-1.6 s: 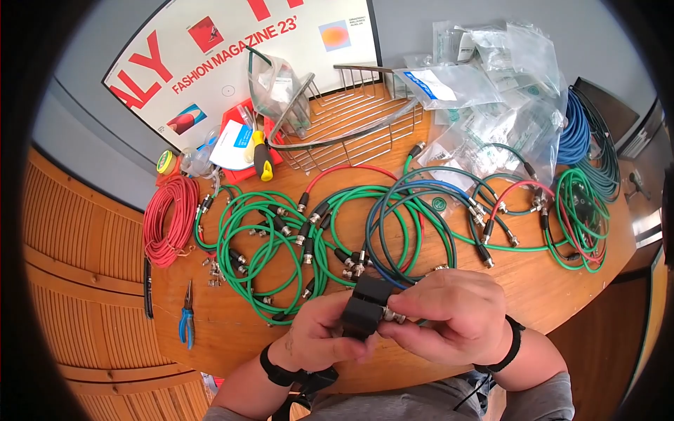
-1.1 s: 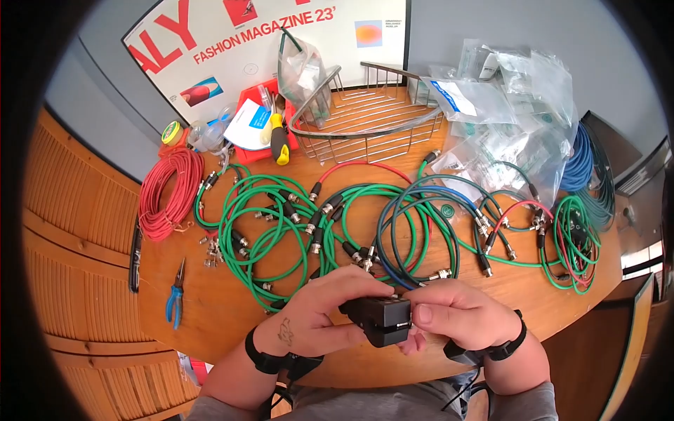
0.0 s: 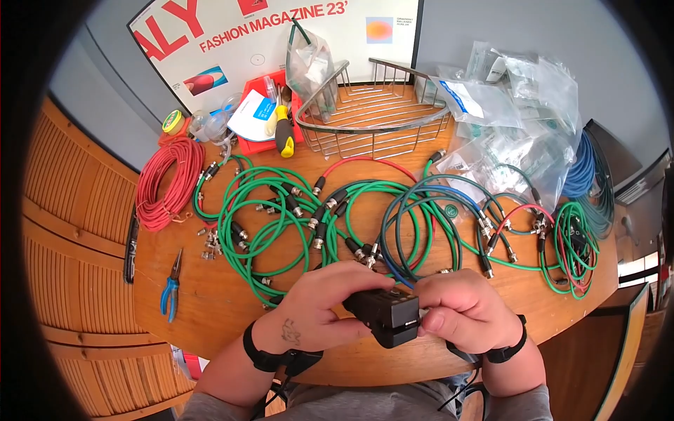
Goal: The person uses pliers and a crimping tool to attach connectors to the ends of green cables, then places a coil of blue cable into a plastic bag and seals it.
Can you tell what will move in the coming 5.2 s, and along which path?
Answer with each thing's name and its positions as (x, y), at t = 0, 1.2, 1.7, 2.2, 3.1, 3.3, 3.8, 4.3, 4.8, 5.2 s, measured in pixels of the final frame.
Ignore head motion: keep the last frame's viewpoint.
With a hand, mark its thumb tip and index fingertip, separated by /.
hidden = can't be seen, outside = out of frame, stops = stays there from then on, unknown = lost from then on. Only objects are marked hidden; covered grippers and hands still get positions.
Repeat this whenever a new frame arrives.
black cable stripping tool: (385, 315) (380, 315) (383, 318) (382, 323) (382, 324) (382, 327) (380, 326) (386, 286) (385, 291) (384, 296)
metal BNC connector: hidden (420, 319) (423, 319) (420, 327) (418, 328) (418, 330) (420, 331) (423, 287) (419, 302) (420, 307)
left hand: (367, 325)/(387, 282) (364, 326)/(385, 283) (364, 327)/(388, 285) (364, 327)/(389, 289) (366, 329)/(389, 291) (368, 329)/(391, 293) (366, 330)/(388, 291) (379, 329)/(394, 304) (370, 330)/(400, 316) (374, 342)/(394, 322)
right hand: (421, 323)/(413, 322) (413, 330)/(416, 305) (413, 336)/(416, 318) (417, 342)/(416, 324) (418, 342)/(415, 323) (417, 343)/(415, 328) (417, 346)/(419, 323) (418, 300)/(424, 294) (411, 314)/(434, 305) (415, 322)/(434, 310)

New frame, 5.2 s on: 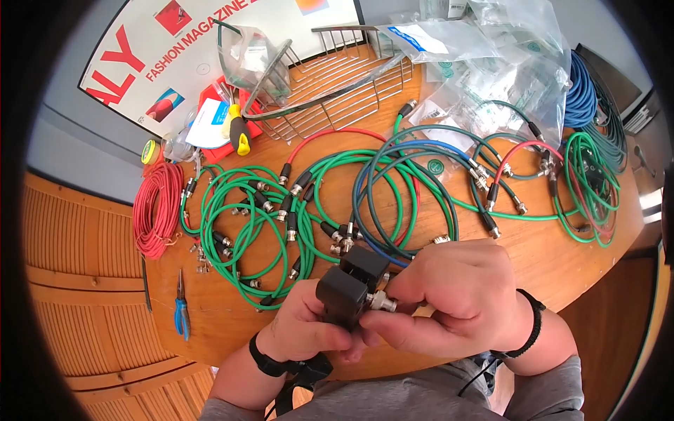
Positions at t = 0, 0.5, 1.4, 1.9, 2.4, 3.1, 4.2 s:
black cable stripping tool: (349, 287) (349, 289) (342, 327) (341, 326) (338, 327) (344, 329) (354, 264)
metal BNC connector: (381, 302) (382, 303) (377, 329) (374, 332) (369, 337) (375, 337) (379, 252)
left hand: (339, 344)/(370, 316) (334, 345)/(370, 315) (347, 334)/(351, 296) (348, 332)/(349, 292) (347, 335)/(347, 292) (351, 336)/(347, 296) (354, 305)/(371, 278)
right hand: (377, 320)/(401, 304) (378, 322)/(403, 306) (370, 353)/(369, 337) (366, 353)/(360, 329) (365, 344)/(353, 322) (364, 348)/(357, 323) (378, 235)/(378, 275)

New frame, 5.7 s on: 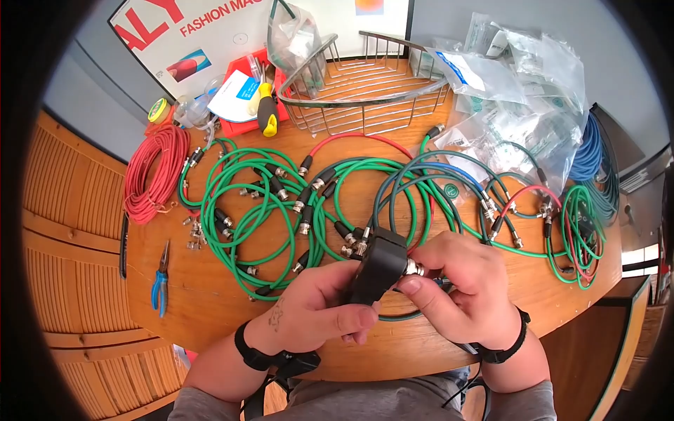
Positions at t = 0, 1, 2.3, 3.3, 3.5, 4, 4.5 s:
black cable stripping tool: (378, 268) (383, 271) (384, 279) (380, 257) (377, 255) (378, 258) (362, 264)
metal BNC connector: (413, 268) (416, 275) (418, 288) (414, 251) (411, 252) (409, 252) (418, 251)
left hand: (371, 316)/(387, 284) (374, 322)/(390, 288) (387, 325)/(394, 276) (376, 302)/(383, 269) (373, 299)/(381, 269) (371, 288)/(382, 279) (347, 281)/(379, 280)
right hand: (405, 282)/(416, 271) (420, 257)/(408, 307) (416, 284)/(410, 306) (405, 267)/(405, 252) (401, 269)/(409, 246) (411, 255)/(401, 273) (436, 240)/(409, 285)

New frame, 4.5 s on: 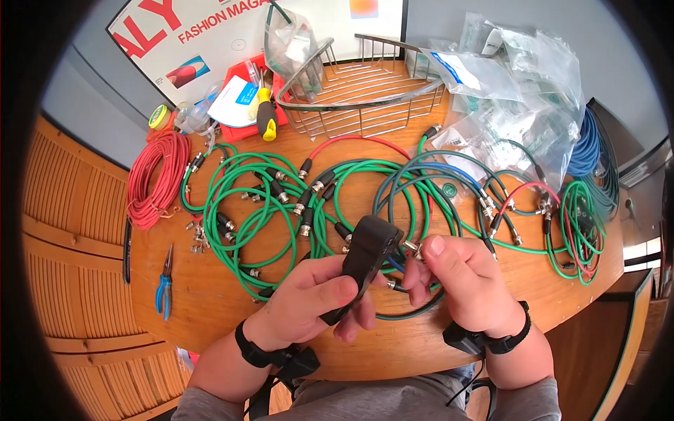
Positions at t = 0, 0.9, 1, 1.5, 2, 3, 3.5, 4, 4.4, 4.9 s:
black cable stripping tool: (361, 263) (371, 271) (372, 271) (369, 272) (367, 268) (372, 268) (376, 274) (373, 302) (376, 307) (376, 301)
metal BNC connector: (415, 249) (406, 262) (407, 262) (407, 262) (407, 258) (408, 255) (415, 280) (412, 306) (415, 301) hidden
left hand: (346, 279)/(378, 279) (349, 289)/(386, 295) (349, 289)/(387, 295) (343, 286)/(389, 298) (340, 279)/(385, 292) (357, 290)/(388, 281) (376, 309)/(381, 255) (356, 313)/(379, 267) (356, 318)/(383, 273) (353, 304)/(373, 261)
right hand: (432, 238)/(408, 283) (419, 259)/(400, 299) (420, 259)/(399, 300) (426, 248)/(402, 304) (400, 279)/(422, 267) (410, 260)/(408, 274) (399, 295)/(413, 274) (403, 325)/(404, 318) (410, 314)/(405, 326) (411, 292)/(401, 314)

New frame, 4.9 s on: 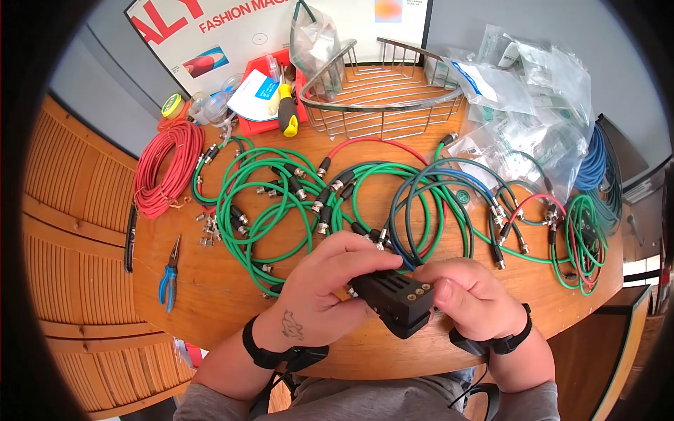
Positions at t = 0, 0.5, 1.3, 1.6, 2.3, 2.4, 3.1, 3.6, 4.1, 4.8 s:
black cable stripping tool: (395, 300) (390, 285) (404, 312) (405, 317) (399, 313) (399, 312) (399, 315) (398, 315) stops
left hand: (371, 302)/(396, 261) (374, 287)/(387, 244) (374, 308)/(402, 270) (371, 311)/(404, 278) (374, 310)/(406, 275) (376, 309)/(405, 272) (378, 314)/(405, 276) (375, 313)/(404, 274) stops
right hand: (433, 291)/(419, 313) (433, 256)/(415, 304) (434, 312)/(425, 302) (434, 321)/(430, 313) (432, 310)/(422, 308) (428, 310)/(420, 308) (429, 319)/(425, 303) (428, 326)/(425, 304) (430, 314)/(424, 301) (432, 320)/(426, 306)

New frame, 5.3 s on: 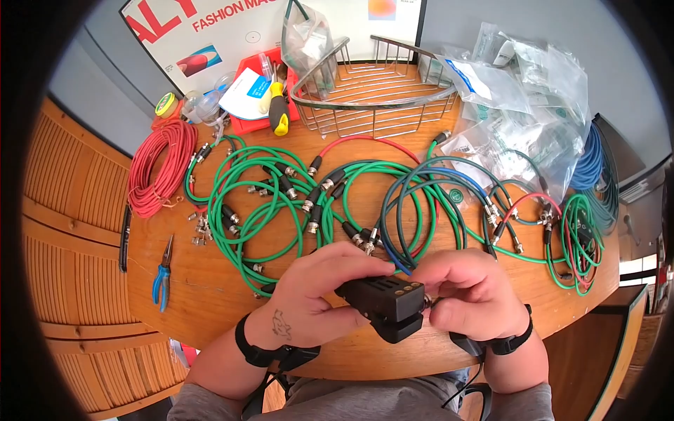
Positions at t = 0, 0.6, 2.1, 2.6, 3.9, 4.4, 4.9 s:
black cable stripping tool: (386, 305) (384, 274) (359, 233) (358, 231) (181, 294) (178, 295) hidden
metal BNC connector: (428, 301) (423, 270) (384, 262) hidden hidden hidden hidden
blue-handled needle-nose pliers: (163, 272) (163, 272) (163, 272) (163, 272) (163, 272) (165, 270) (173, 244)
left hand: (364, 313)/(389, 267) (381, 312)/(386, 264) (364, 248)/(369, 274) (360, 249)/(367, 278) (191, 314)/(181, 309) (161, 290)/(147, 278) (153, 289)/(156, 261)
right hand: (426, 311)/(418, 297) (421, 286)/(413, 278) (383, 269)/(379, 238) (201, 85)/(208, 73) (357, 404)/(360, 385) (369, 385)/(362, 364) (318, 390)/(308, 338)

